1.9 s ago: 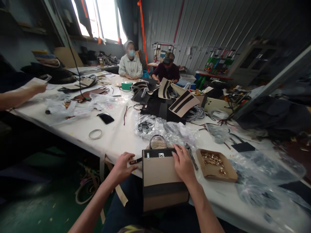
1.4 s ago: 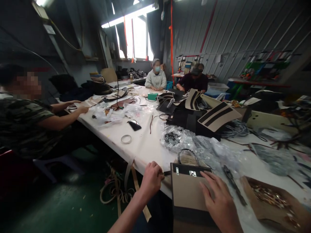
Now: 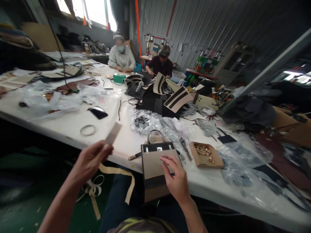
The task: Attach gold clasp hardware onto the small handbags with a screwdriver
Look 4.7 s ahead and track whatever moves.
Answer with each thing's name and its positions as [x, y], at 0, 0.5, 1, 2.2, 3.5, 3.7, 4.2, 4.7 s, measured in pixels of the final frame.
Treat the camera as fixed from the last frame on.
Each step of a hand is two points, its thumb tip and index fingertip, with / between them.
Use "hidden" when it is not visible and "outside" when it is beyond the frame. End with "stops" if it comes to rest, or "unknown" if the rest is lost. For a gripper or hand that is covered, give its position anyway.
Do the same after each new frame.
long beige tape strip: [111, 138] [152, 161] [156, 149] [154, 149] [131, 162] [133, 157] [151, 164] [167, 163]
left hand: [111, 147]/[110, 152] [152, 166]/[147, 174] [156, 151]/[151, 157] [154, 150]/[150, 154] [144, 166]/[138, 168] [145, 160]/[139, 160] [153, 166]/[152, 176] [172, 166]/[171, 174]
right hand: [164, 164]/[160, 159] [166, 156]/[165, 158] [164, 147]/[166, 140] [159, 148]/[158, 149] [171, 157]/[180, 150] [169, 155]/[177, 149] [171, 156]/[169, 149] [172, 157]/[171, 159]

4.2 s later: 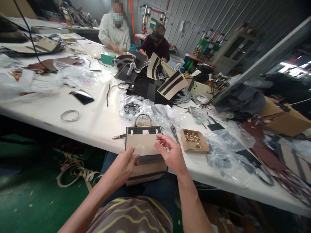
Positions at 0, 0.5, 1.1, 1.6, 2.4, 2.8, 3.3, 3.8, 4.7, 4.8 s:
long beige tape strip: [138, 151] [154, 150] [158, 150] [161, 140] [158, 135] [157, 134] [159, 136] [170, 149] [97, 152] [95, 152]
left hand: [138, 153]/[137, 163] [158, 153]/[156, 161] [167, 154]/[160, 148] [167, 139]/[167, 149] [161, 134]/[163, 139] [162, 131]/[163, 138] [165, 136]/[165, 141] [175, 145]/[171, 150] [103, 146]/[100, 160] [102, 144]/[98, 161]
right hand: [157, 143]/[157, 136] [158, 144]/[158, 146] [167, 142]/[164, 145] [165, 133]/[164, 136] [158, 128]/[156, 132] [159, 128]/[156, 126] [156, 131]/[157, 136] [156, 131]/[157, 137] [160, 129]/[161, 131] [159, 132]/[160, 134]

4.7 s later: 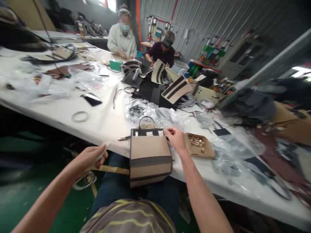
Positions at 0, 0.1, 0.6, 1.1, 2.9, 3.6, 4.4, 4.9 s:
beige handbag panel with dark stripes: [150, 156] [151, 155] [148, 157] [150, 156] [144, 157] [144, 159] [145, 157] [141, 159]
dark flat metal hand tool: hidden hidden hidden [177, 131] [133, 131] [136, 132] [138, 128] [150, 131]
left hand: [108, 145]/[105, 158] [108, 143]/[103, 159] [110, 140]/[105, 151] [100, 137]/[94, 135] [131, 135]/[130, 137] [131, 136]/[131, 138] [132, 136]/[134, 137] [131, 136]/[131, 138]
right hand: [164, 131]/[164, 133] [163, 133]/[164, 136] [163, 138]/[164, 141] [175, 133]/[177, 131] [139, 110]/[142, 124] [131, 107]/[137, 116] [140, 102]/[144, 115] unknown

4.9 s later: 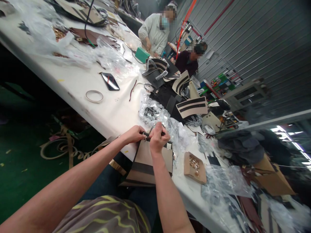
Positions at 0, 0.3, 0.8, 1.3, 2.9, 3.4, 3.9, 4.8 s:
beige handbag panel with dark stripes: [144, 163] [144, 163] [150, 165] [154, 168] [160, 154] [164, 172] [164, 172] [153, 169]
long beige tape strip: [108, 141] [108, 141] [108, 141] [108, 141] [108, 141] [137, 147] [141, 157] [142, 142]
dark flat metal hand tool: [162, 139] [167, 143] [175, 150] [172, 144] [179, 155] stops
left hand: [145, 138]/[143, 140] [145, 138]/[144, 139] [147, 138]/[143, 139] [112, 117]/[110, 114] unknown

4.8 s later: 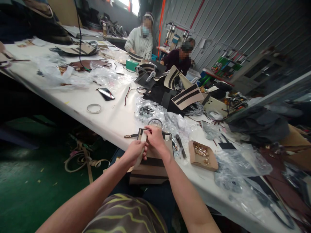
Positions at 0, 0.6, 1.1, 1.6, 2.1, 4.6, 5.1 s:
beige handbag panel with dark stripes: [151, 159] [151, 159] [152, 157] [152, 155] [154, 153] [267, 148] hidden
long beige tape strip: [143, 140] [144, 141] [144, 143] [146, 144] [154, 149] hidden hidden
left hand: [149, 140]/[147, 146] [148, 141]/[148, 146] [147, 141]/[147, 148] [148, 139]/[148, 147] [150, 147]/[150, 157] unknown
right hand: [146, 131]/[144, 128] [145, 132]/[145, 130] [144, 134]/[141, 134] [143, 134]/[144, 140] [142, 134]/[143, 139] outside [252, 187]/[248, 181]

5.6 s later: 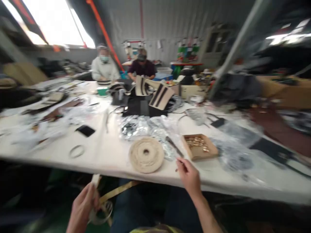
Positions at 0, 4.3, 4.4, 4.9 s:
long beige tape strip: [96, 182] [90, 189] stops
black handbag panel with gold clasp: hidden [150, 179] [150, 169] [146, 167]
left hand: [101, 178]/[101, 181] [143, 147]/[137, 142] [144, 147]/[138, 143] [139, 153]/[133, 152]
right hand: [177, 162]/[175, 160] [160, 146]/[167, 130] [160, 148]/[161, 138] [154, 158]/[154, 148]

